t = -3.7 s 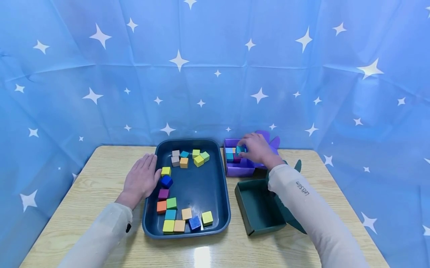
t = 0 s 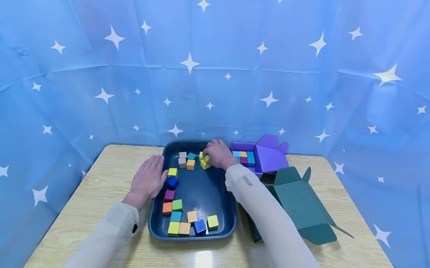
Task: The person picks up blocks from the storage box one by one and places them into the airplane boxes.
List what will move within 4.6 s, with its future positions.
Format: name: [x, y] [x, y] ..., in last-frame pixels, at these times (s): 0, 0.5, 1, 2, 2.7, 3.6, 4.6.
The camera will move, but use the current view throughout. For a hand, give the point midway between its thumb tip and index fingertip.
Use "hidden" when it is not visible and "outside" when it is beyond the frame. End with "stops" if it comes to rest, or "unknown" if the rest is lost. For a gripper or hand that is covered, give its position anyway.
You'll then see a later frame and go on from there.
yellow block: [205, 163] [204, 162] [203, 158] [240, 149] [240, 162] stops
right hand: [209, 160] [208, 162] [207, 158] [244, 150] [244, 164] [242, 165] [238, 151]

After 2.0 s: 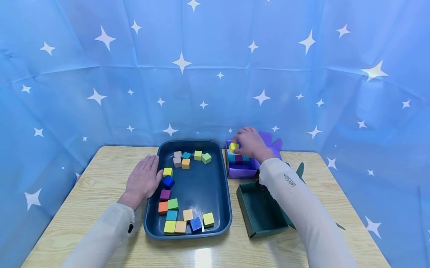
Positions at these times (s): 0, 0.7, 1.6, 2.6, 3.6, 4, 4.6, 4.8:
yellow block: [234, 147] [234, 160] stops
right hand: [238, 148] [238, 162] [237, 163] [232, 149] [209, 156] stops

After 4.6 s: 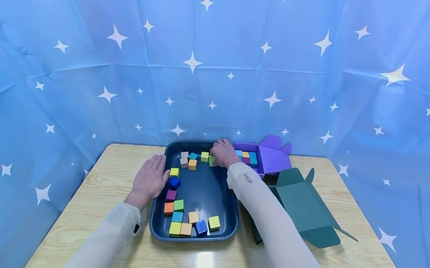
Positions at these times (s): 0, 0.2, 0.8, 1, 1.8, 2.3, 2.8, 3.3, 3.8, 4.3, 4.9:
light green block: [212, 161] [213, 157] [232, 148] [244, 150] [249, 163] stops
right hand: [217, 160] [218, 157] [237, 150] [248, 151] [254, 163] [253, 164] [252, 165] [246, 156] [221, 157] [215, 157] [214, 157]

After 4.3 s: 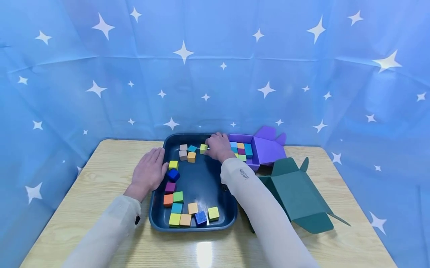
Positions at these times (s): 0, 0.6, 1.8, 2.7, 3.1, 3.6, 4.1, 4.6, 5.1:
pale yellow block: [204, 149] [202, 150] [231, 142] [251, 158] stops
right hand: [210, 150] [209, 150] [236, 143] [257, 158] [257, 157] [257, 157] [237, 152] [214, 181] [216, 214]

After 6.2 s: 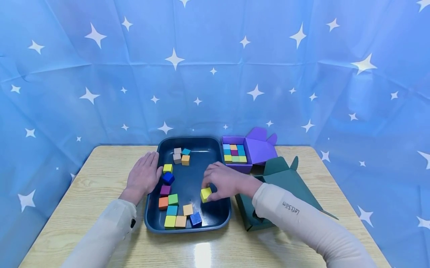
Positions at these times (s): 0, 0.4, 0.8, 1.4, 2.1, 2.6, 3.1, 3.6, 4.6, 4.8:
yellow block: [206, 195] [214, 163] [232, 149] [229, 157] [226, 159] [227, 160] stops
right hand: [209, 196] [218, 164] [235, 150] [234, 157] [232, 160] [232, 161] [233, 158] [214, 168] [188, 211] [187, 212]

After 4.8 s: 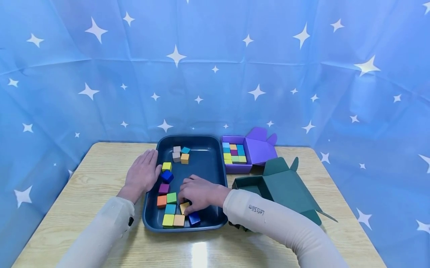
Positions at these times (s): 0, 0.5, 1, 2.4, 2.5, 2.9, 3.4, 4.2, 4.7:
light orange block: [185, 208] [185, 206] [192, 188] [237, 159] stops
right hand: [186, 211] [187, 210] [195, 191] [241, 160] [242, 160] [240, 160] [241, 162] [228, 159] [201, 203]

